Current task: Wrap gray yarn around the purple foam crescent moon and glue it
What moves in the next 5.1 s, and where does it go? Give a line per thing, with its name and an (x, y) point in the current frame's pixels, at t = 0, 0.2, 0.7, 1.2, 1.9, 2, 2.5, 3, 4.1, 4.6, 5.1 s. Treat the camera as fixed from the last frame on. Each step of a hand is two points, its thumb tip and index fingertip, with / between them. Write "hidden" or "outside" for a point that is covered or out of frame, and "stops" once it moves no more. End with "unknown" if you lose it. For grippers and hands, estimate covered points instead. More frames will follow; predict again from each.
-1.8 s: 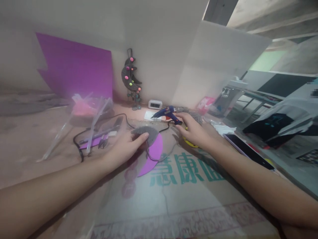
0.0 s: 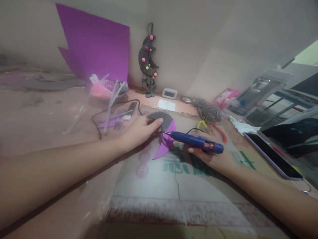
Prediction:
blue hot glue gun: (197, 142) (197, 140) (196, 142) (196, 142) (196, 141) (196, 141) (198, 139) (199, 137) (202, 133) (203, 131) (212, 120)
right hand: (187, 147)/(191, 146) (187, 145)/(191, 145) (185, 147)/(191, 146) (185, 148)/(190, 147) (185, 146)/(190, 146) (185, 146)/(190, 146) (189, 143)/(194, 144) (190, 141)/(195, 142) (193, 136)/(199, 138) (193, 135)/(197, 135) (203, 124)/(201, 128)

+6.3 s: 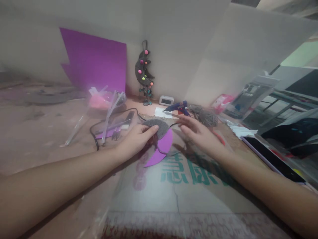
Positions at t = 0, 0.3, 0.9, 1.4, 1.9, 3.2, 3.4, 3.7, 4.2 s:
purple foam crescent partly wrapped in gray yarn: (164, 136) (163, 136) (162, 136) (164, 145) (165, 145) (167, 150) (168, 150) (169, 148) (171, 142)
gray yarn strand: (166, 154) (167, 156) (182, 145) (183, 131) (181, 139) (178, 139) (178, 139) (179, 137) (180, 135)
left hand: (158, 127)/(154, 141) (158, 126)/(152, 140) (157, 126)/(151, 138) (162, 133)/(155, 147) (162, 134)/(154, 147) (164, 138)/(158, 148) (165, 139)/(159, 147) (164, 137)/(160, 145) (164, 134)/(160, 142)
right hand: (179, 127)/(177, 118) (168, 154)/(167, 151) (193, 147)/(195, 151) (189, 126)/(193, 129) (184, 131)/(178, 121) (178, 137)/(180, 140) (177, 138)/(179, 141) (180, 135)/(177, 132) (175, 141)/(178, 150)

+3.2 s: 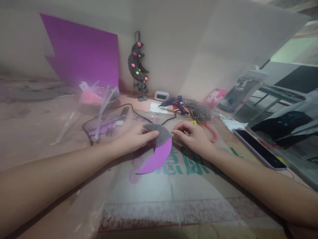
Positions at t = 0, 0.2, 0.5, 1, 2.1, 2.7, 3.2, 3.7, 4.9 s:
purple foam crescent partly wrapped in gray yarn: (161, 144) (162, 144) (163, 142) (165, 136) (169, 140) (170, 137) (170, 137) (168, 130) (169, 134)
gray yarn strand: (172, 133) (172, 133) (173, 131) (175, 129) (175, 128) (176, 126) stops
left hand: (159, 133)/(153, 142) (159, 133)/(154, 141) (159, 132)/(155, 139) (159, 128)/(155, 137) (160, 129)/(157, 132) (158, 126)/(153, 137) (158, 126)/(156, 133) (155, 120)/(151, 131) (158, 128)/(156, 132)
right hand: (173, 131)/(175, 134) (172, 132)/(173, 135) (174, 129)/(172, 127) (170, 135)/(172, 143) (170, 132)/(173, 143) (177, 125)/(177, 138) (177, 126)/(177, 138) (171, 130)/(173, 137) (173, 130)/(177, 139)

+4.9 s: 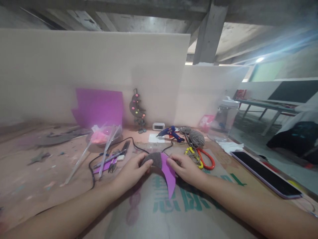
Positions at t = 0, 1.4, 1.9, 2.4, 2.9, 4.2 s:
purple foam crescent partly wrapped in gray yarn: (164, 165) (163, 170) (164, 175) (164, 181) stops
gray yarn strand: (168, 155) (165, 158) (164, 161) stops
left hand: (154, 160)/(153, 164) (155, 165)/(155, 169) (156, 168)/(156, 171) (159, 172)/(157, 174) (155, 166)/(154, 175) (158, 170)/(159, 165)
right hand: (167, 160)/(173, 169) (165, 165)/(169, 174) (163, 171)/(165, 179) (161, 177)/(164, 184) (162, 172)/(168, 180) (162, 174)/(167, 181)

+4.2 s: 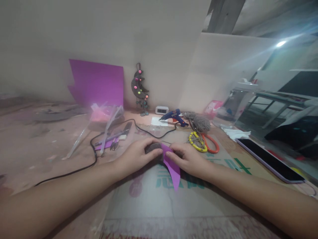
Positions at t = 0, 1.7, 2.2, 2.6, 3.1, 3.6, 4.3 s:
purple foam crescent partly wrapped in gray yarn: (168, 158) (166, 152) (167, 150) (166, 152) (167, 151) (168, 154) (168, 155)
gray yarn strand: (167, 143) (178, 144) (178, 144) (178, 144) (170, 142) (167, 141) (167, 142)
left hand: (162, 150)/(163, 146) (159, 145)/(157, 146) (159, 143)/(158, 147) (159, 144)/(158, 148) (160, 143)/(160, 147) (160, 144)/(160, 148) (158, 141)/(156, 150)

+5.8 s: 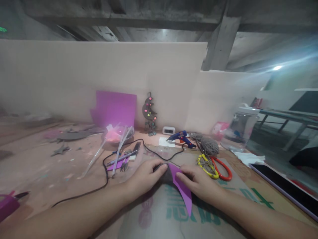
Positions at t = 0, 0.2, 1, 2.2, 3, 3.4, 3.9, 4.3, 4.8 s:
purple foam crescent partly wrapped in gray yarn: (176, 177) (177, 177) (176, 177) (177, 173) (175, 170) (176, 172) (175, 173) (171, 178) (172, 183)
gray yarn strand: (174, 164) (175, 164) (175, 165) (179, 160) (178, 160) (181, 163) (182, 164) (178, 166) (178, 167)
left hand: (168, 165)/(169, 173) (167, 164)/(168, 171) (167, 164)/(166, 171) (165, 162)/(164, 166) (163, 161)/(163, 167) (164, 162)/(163, 168) (166, 162)/(163, 169) (166, 161)/(163, 165) (166, 163)/(165, 167)
right hand: (175, 174)/(183, 184) (175, 173)/(183, 184) (175, 174)/(183, 183) (179, 165)/(181, 173) (181, 161)/(183, 171) (184, 161)/(186, 168) (182, 166)/(181, 174) (176, 175)/(183, 185) (178, 169)/(180, 178)

